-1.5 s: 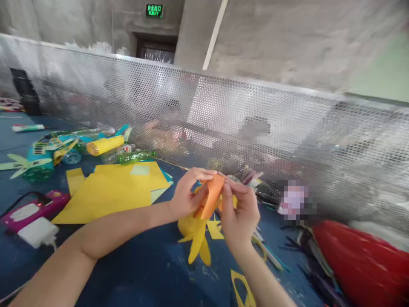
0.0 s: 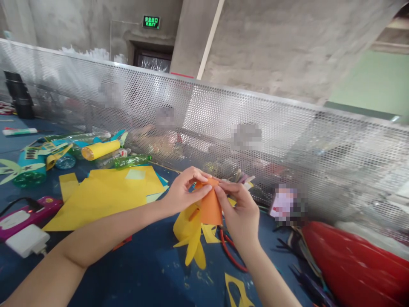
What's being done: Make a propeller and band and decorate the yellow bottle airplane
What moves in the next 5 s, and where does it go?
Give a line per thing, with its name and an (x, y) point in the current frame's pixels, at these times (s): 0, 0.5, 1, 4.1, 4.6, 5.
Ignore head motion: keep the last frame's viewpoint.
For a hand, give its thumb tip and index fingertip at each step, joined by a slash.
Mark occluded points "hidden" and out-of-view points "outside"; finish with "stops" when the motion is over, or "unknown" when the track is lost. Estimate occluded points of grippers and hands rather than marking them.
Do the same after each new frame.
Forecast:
orange paper strip: (210, 203) (209, 202) (207, 199) hidden (198, 287) (199, 289)
yellow bottle airplane with red cap: (191, 223) (191, 225) (192, 225) (184, 182) stops
left hand: (208, 188)/(207, 185) (211, 188)/(208, 185) (205, 186)/(209, 186) (180, 194)/(185, 190) (189, 201)/(189, 197) (208, 260)/(203, 254)

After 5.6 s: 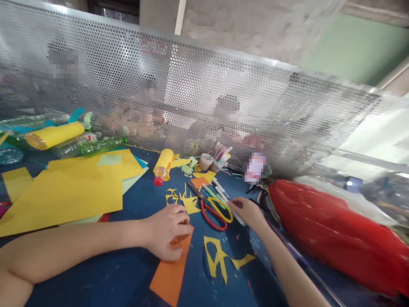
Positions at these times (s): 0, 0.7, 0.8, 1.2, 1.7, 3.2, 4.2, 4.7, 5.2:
orange paper strip: (174, 264) (185, 229) stops
white marker pen: (237, 216) hidden (191, 208) (183, 217) (184, 217) hidden (194, 211) stops
black marker cap: hidden (198, 219) (182, 217) hidden hidden hidden hidden hidden hidden
left hand: (180, 250)/(189, 236) (188, 212)/(193, 206) (192, 217)/(195, 213) (193, 224)/(194, 228) (194, 224)/(200, 227) (176, 188)/(180, 186) (161, 251)/(188, 234) stops
right hand: (230, 202)/(231, 205) (224, 194)/(221, 197) (213, 199)/(211, 201) (198, 207)/(203, 217) (193, 209)/(201, 221) (217, 193)/(214, 201) (196, 210)/(204, 221) (196, 211)/(205, 222) (191, 212)/(199, 222)

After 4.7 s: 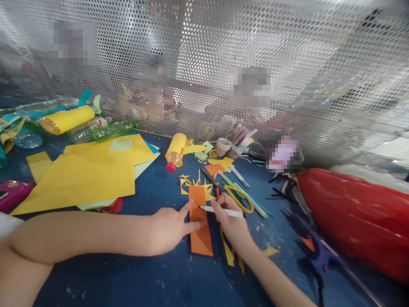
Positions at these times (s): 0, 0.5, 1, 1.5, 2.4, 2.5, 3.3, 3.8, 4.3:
orange paper strip: (199, 218) (199, 218) (199, 218) (199, 218) (200, 233) stops
white marker pen: (222, 211) (219, 211) (220, 213) (225, 210) (226, 211) (221, 216) (215, 213) (212, 213) (211, 210)
left hand: (176, 236)/(203, 223) (177, 236)/(203, 222) (178, 237)/(204, 222) (177, 237)/(203, 223) (177, 232)/(207, 236) (176, 234)/(204, 233) stops
right hand: (211, 199)/(220, 211) (205, 200)/(214, 210) (207, 203)/(218, 212) (214, 198)/(224, 209) (214, 198)/(217, 206) (207, 203)/(214, 209) (202, 204)/(212, 213) (199, 204)/(209, 213) (197, 201)/(205, 207)

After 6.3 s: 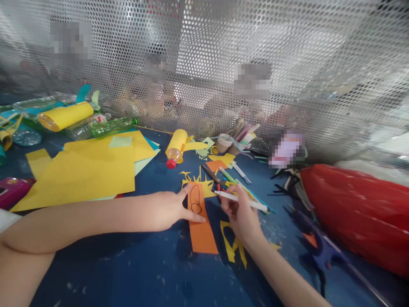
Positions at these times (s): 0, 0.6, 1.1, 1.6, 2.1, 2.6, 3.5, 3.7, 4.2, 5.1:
white marker pen: (242, 200) (223, 209) (223, 210) (223, 210) (220, 210) (217, 213) (221, 217) (235, 206) (228, 207) (228, 210)
right hand: (234, 184)/(228, 194) (208, 198)/(213, 203) (208, 199)/(217, 210) (208, 199)/(218, 210) (204, 200)/(213, 209) (201, 206)/(211, 213) (205, 211)/(217, 217) (220, 194)/(229, 207) (216, 197)/(225, 208) (216, 204)/(226, 212)

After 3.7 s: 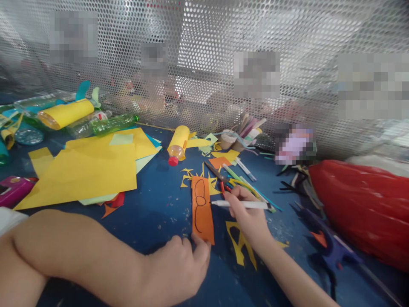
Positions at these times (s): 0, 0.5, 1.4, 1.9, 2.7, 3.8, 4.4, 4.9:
white marker pen: (240, 205) (231, 205) (232, 208) (227, 215) (230, 212) hidden (207, 213) (206, 216)
black marker cap: hidden hidden hidden hidden hidden (196, 196) (179, 192) (179, 197)
left hand: (199, 260)/(208, 243) (199, 260)/(207, 243) (198, 261)/(207, 242) (197, 260)/(202, 242) (197, 259)/(208, 247) (197, 198)/(205, 192) (185, 166)/(189, 175) (187, 166)/(190, 180)
right hand: (224, 193)/(233, 206) (220, 195)/(229, 207) (219, 203)/(231, 211) (213, 210)/(227, 217) (213, 203)/(224, 213) (225, 190)/(233, 205) (206, 205)/(202, 200) (202, 206)/(198, 209)

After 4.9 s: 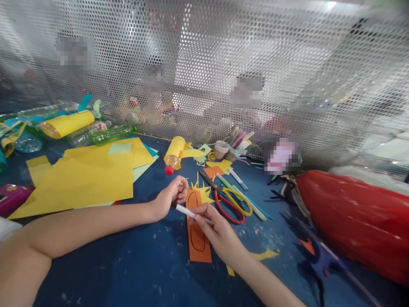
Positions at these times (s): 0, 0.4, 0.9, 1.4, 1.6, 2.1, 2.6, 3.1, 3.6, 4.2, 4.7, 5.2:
orange paper strip: (198, 224) (198, 224) (198, 224) (198, 224) (198, 224) (198, 224) (198, 224) (196, 214) (204, 215) (210, 207) (195, 178) (196, 184)
white marker pen: (192, 215) (243, 191) (255, 192) (264, 194) stops
black marker cap: (174, 205) (217, 175) (244, 178) (251, 179) stops
red and yellow handled scissors: (223, 196) (223, 196) (223, 196) (223, 196) (223, 197) (234, 189) (253, 188) (253, 194) (232, 211) (254, 206) (235, 212) (223, 216)
left hand: (182, 175)/(185, 188) (186, 166)/(181, 168) (168, 159)/(162, 157) (158, 153)/(158, 156) (159, 151)/(160, 154) (163, 156)/(161, 153) (194, 188)/(188, 180) (197, 201)/(197, 185) (205, 193)/(198, 171) (211, 192)/(206, 193) (193, 162)/(198, 165) (197, 170)/(197, 160)
right hand: (196, 214)/(192, 217) (234, 191)/(231, 188) (246, 192)/(242, 189) (236, 190)/(237, 191) (227, 196)/(232, 199) (227, 197)/(237, 199) (246, 185)/(237, 194) (249, 187)/(233, 197) (218, 200)/(218, 215) (222, 198)/(227, 197) (232, 196)/(220, 216) (216, 207)/(215, 228)

